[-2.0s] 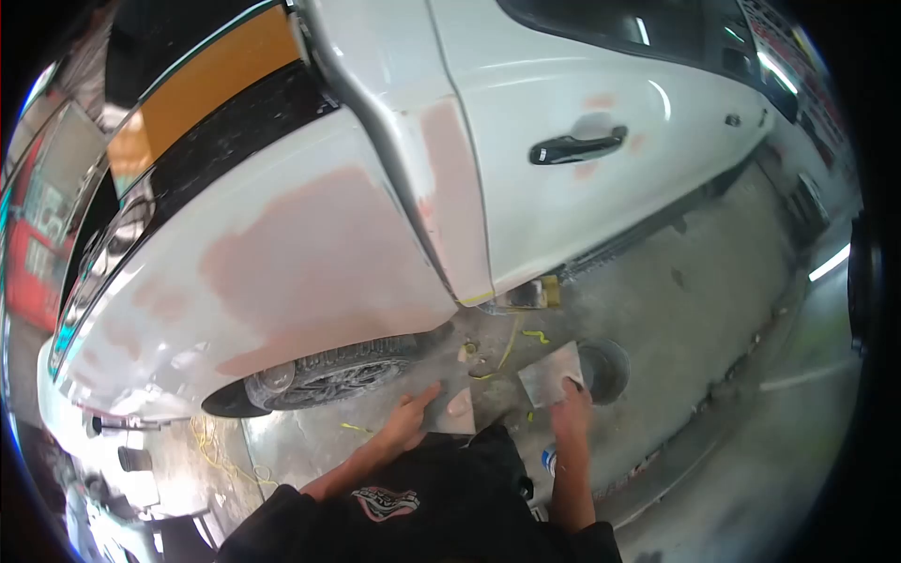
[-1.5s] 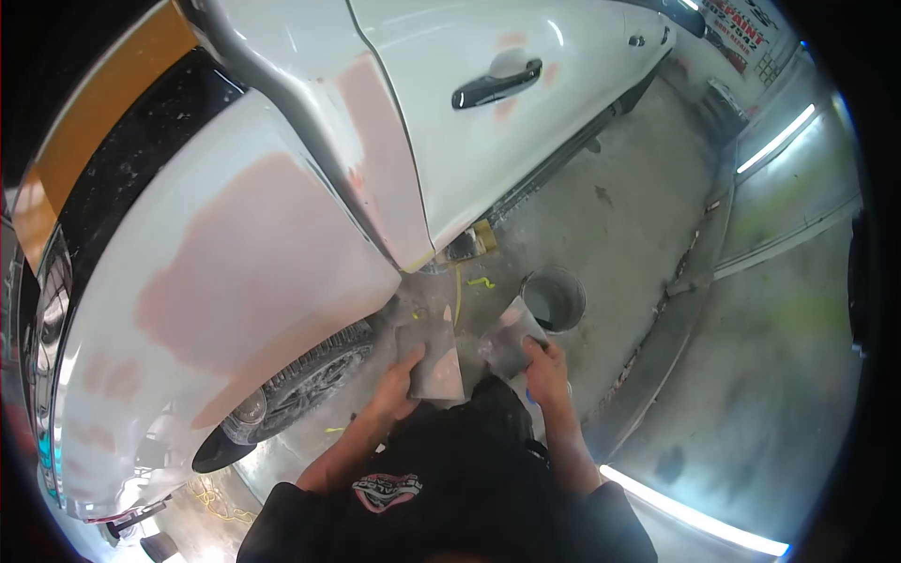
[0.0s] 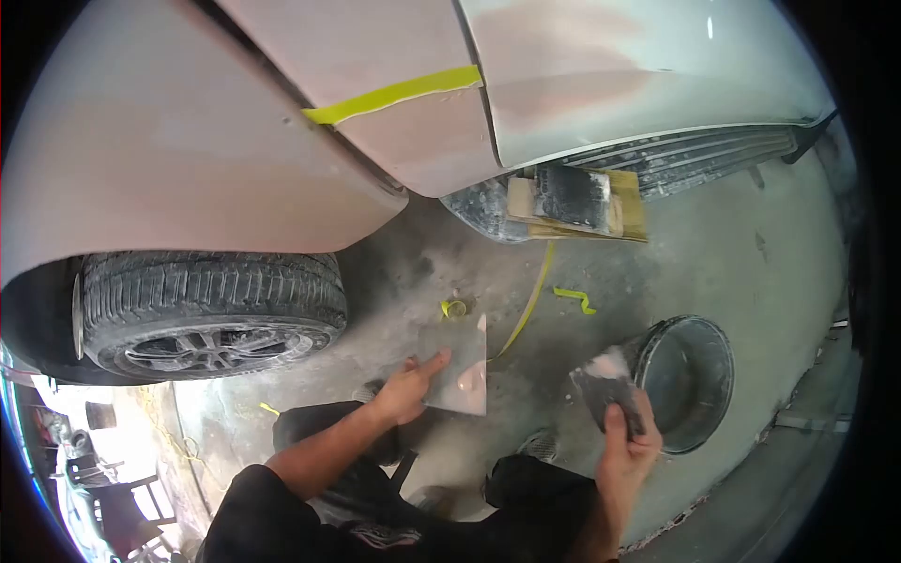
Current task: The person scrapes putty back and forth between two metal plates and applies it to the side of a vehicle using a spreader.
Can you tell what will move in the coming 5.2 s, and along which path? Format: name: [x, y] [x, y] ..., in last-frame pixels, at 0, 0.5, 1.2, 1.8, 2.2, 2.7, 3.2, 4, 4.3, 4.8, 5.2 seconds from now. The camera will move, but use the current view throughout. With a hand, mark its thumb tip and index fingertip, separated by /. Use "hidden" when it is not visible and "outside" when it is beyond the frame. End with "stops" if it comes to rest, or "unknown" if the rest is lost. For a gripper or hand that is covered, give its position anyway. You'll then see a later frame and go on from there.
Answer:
square metal putty plate: [453, 366] [413, 393] [331, 527] [342, 500] [280, 404] [258, 376] [217, 360] [219, 366] [221, 364] stops
rectangular metal putty spreader: [608, 390] [521, 460] outside [438, 533] [369, 494] [379, 436] [315, 408] [446, 199] [433, 179] [453, 190] [391, 210]
left hand: [446, 353]/[453, 358] [383, 387]/[408, 398] [294, 523]/[336, 508] [327, 501]/[347, 502] [248, 394]/[277, 396] [234, 371]/[257, 350] [208, 367]/[233, 384] [186, 369]/[214, 352] [188, 367]/[217, 349] stops
right hand: [613, 410]/[617, 384] [520, 478]/[496, 462] outside [445, 549]/[388, 536] [383, 509]/[350, 492] [406, 458]/[358, 422] [320, 435]/[286, 410] [437, 242]/[472, 177] [427, 213]/[454, 145] [446, 213]/[477, 159] [395, 239]/[423, 190]

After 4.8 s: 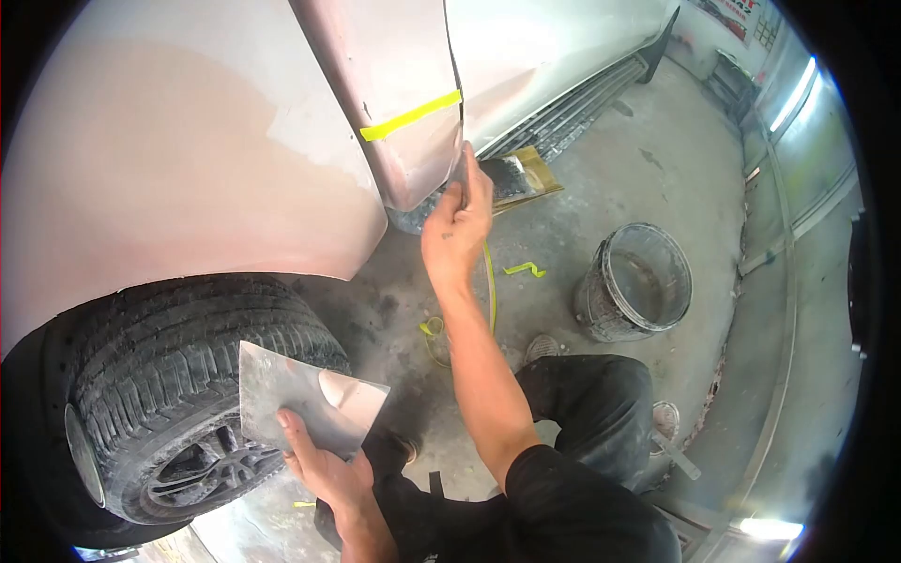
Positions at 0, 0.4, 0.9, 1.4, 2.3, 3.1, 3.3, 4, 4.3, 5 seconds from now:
square metal putty plate: [310, 403] [313, 401] [312, 389] [307, 402] [313, 400] [315, 399] [311, 401] [310, 405] [310, 402] [288, 385]
rectangular metal putty spreader: [459, 172] [425, 197] [448, 192] [445, 179] [454, 171] [453, 172] [428, 191] [391, 208] [448, 198] [400, 319]
right hand: [458, 190]/[469, 147] [431, 219]/[448, 173] [450, 195]/[458, 167] [448, 186]/[461, 147] [456, 190]/[469, 147] [450, 190]/[464, 146] [426, 206]/[441, 157] [389, 225]/[397, 176] [443, 214]/[457, 167] [419, 338]/[391, 310]

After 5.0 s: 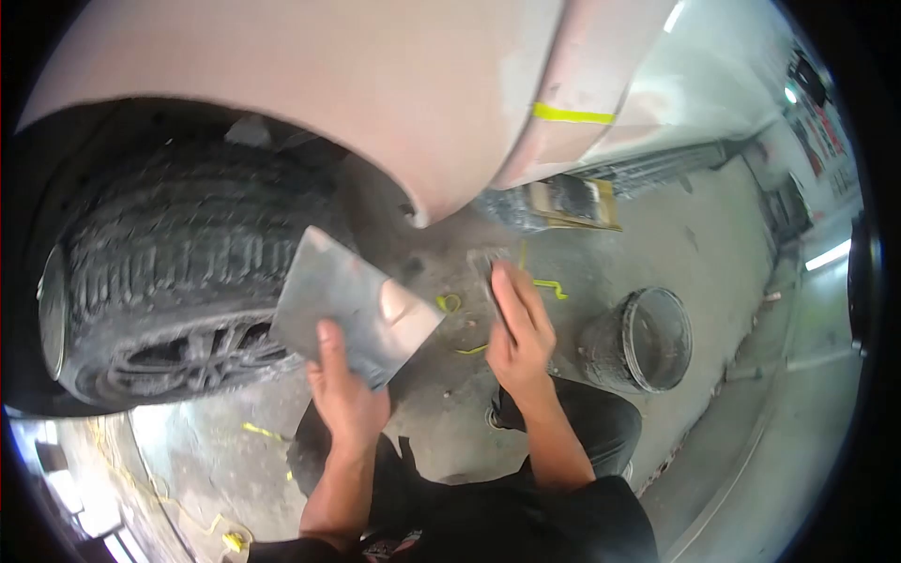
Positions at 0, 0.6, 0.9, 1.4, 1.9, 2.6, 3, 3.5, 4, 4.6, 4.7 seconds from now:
square metal putty plate: [355, 310] [277, 335] [316, 324] [335, 321] [358, 315] [385, 305] [392, 307] [386, 307] [394, 307] stops
rectangular metal putty spreader: [491, 286] [456, 283] [596, 177] [609, 188] [596, 163] [587, 152] [584, 177] [575, 149] [602, 159] [599, 168] [603, 160]
left hand: [318, 327]/[341, 309] [270, 347]/[269, 326] [286, 337]/[294, 318] [301, 332]/[314, 311] [328, 323]/[334, 306] [358, 311]/[364, 292] [365, 313]/[374, 298] [356, 316]/[369, 300] [369, 311]/[374, 300] stops
right hand: [495, 310]/[493, 274] [486, 308]/[479, 277] [590, 198]/[614, 164] [593, 204]/[616, 164] [577, 181]/[574, 155] [565, 175]/[562, 147] [558, 196]/[557, 170] [545, 165]/[544, 143] [571, 175]/[577, 152] [579, 185]/[579, 158] [582, 178]/[582, 151]

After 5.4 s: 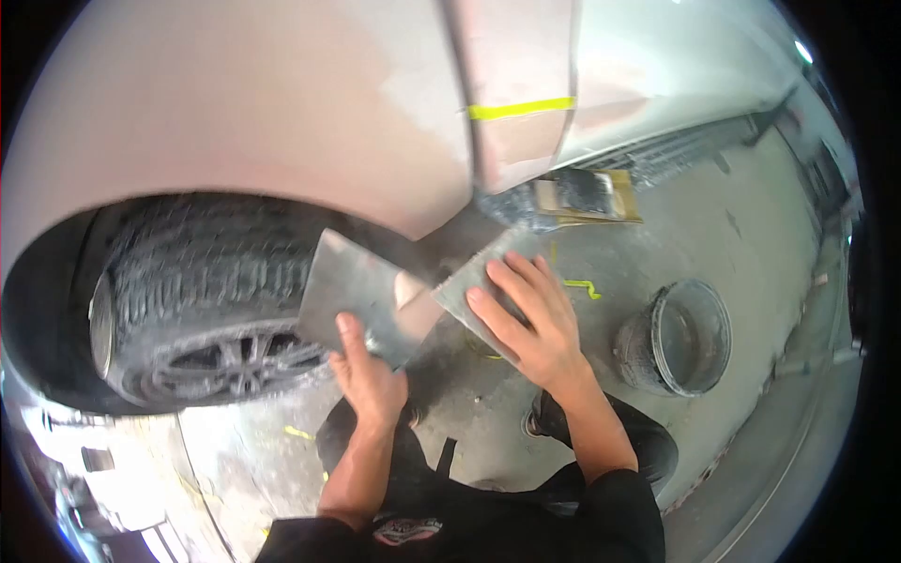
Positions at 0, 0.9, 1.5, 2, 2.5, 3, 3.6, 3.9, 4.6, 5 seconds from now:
square metal putty plate: [366, 301] [322, 323] [333, 319] [343, 321] [335, 323] [346, 321] [348, 319] [372, 301] [357, 318] [369, 322]
rectangular metal putty spreader: [493, 289] [560, 172] [535, 167] [544, 142] [556, 139] [549, 173] [549, 174] [513, 227] [477, 305] [462, 396]
left hand: [338, 320]/[354, 320] [335, 342]/[287, 329] [350, 347]/[293, 328] [323, 330]/[318, 327] [352, 348]/[300, 330] [336, 332]/[314, 335] [352, 336]/[307, 325] [339, 312]/[365, 296] [344, 322]/[363, 352] [314, 329]/[349, 335]
right hand: [492, 321]/[475, 294] [532, 205]/[584, 159] [507, 200]/[556, 149] [518, 176]/[572, 125] [521, 172]/[576, 123] [520, 206]/[570, 162] [530, 200]/[567, 159] [513, 257]/[521, 212] [499, 344]/[459, 302] [489, 418]/[455, 403]

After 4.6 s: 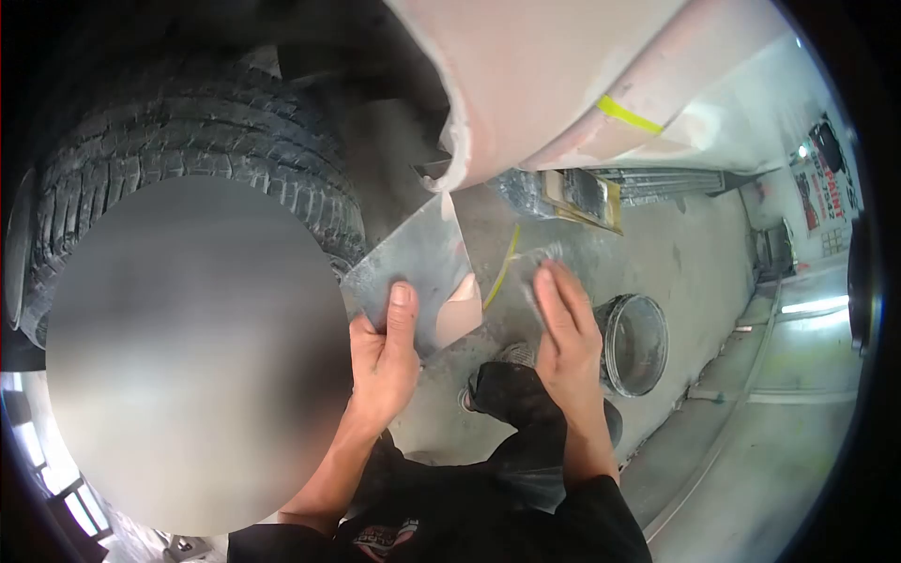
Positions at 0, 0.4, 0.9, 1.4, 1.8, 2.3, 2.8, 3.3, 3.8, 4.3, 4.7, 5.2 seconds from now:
square metal putty plate: [415, 279] [442, 288] [492, 321] [470, 297] [443, 297] [435, 298] [453, 295] stops
rectangular metal putty spreader: [535, 286] [494, 378] [575, 337] [539, 360] [627, 190] [622, 156] [638, 162] [624, 151] [637, 166] [626, 152] [626, 177] [645, 159]
left hand: [399, 282]/[413, 323] [370, 288]/[403, 300] [464, 325]/[476, 311] [432, 323]/[436, 318] [437, 313]/[414, 286] [426, 308]/[411, 285] [446, 307]/[435, 286] [442, 305]/[433, 283] [451, 303]/[437, 284] [445, 303]/[434, 284] [452, 304]/[443, 288] [453, 304]/[442, 287]
right hand: [543, 329]/[525, 280] [514, 402]/[489, 386] [572, 377]/[569, 343] [515, 403]/[505, 386] [598, 209]/[612, 176] [594, 169]/[603, 144] [601, 175]/[619, 151] [589, 161]/[604, 139] [600, 176]/[619, 158] [592, 158]/[608, 144] [595, 191]/[610, 168] [607, 163]/[634, 147]

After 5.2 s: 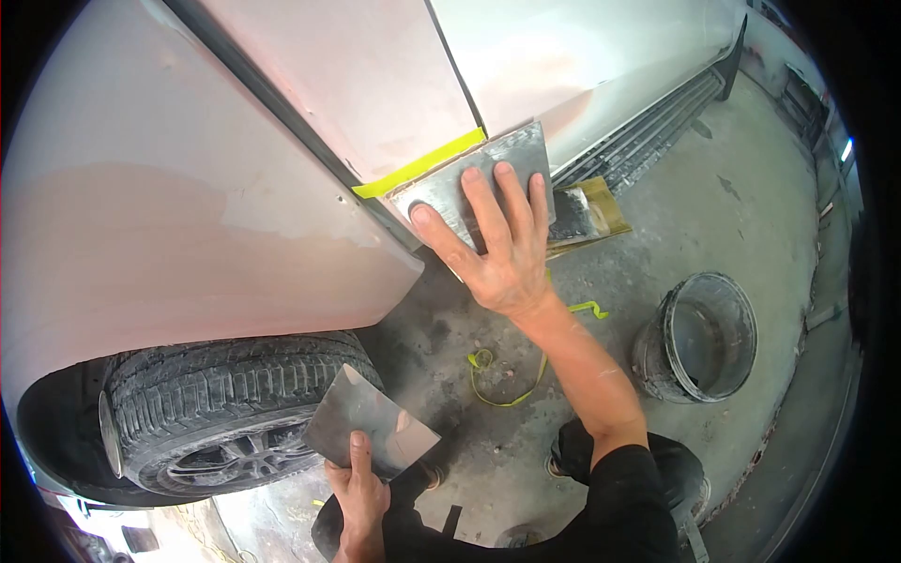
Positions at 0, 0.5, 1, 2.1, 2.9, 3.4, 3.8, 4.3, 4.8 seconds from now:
square metal putty plate: [367, 425] [374, 425] [377, 423] [380, 423] [378, 421] [380, 417] [377, 407] [355, 421] [364, 419]
rectangular metal putty spreader: [473, 191] [490, 227] [477, 190] [477, 189] [484, 210] [489, 224] [488, 319] [498, 255] [465, 200]
left hand: [356, 437]/[358, 421] [364, 437]/[362, 420] [365, 431]/[369, 420] [368, 430]/[374, 419] [367, 430]/[370, 419] [373, 427]/[368, 411] [361, 413]/[365, 397] [333, 431]/[339, 411] [346, 426]/[351, 408]
right hand: [440, 230]/[417, 208] [468, 259]/[443, 243] [444, 235]/[418, 210] [446, 231]/[421, 208] [458, 238]/[434, 232] [462, 247]/[447, 242] [487, 354]/[480, 310] [486, 287]/[457, 262] [443, 234]/[414, 215]

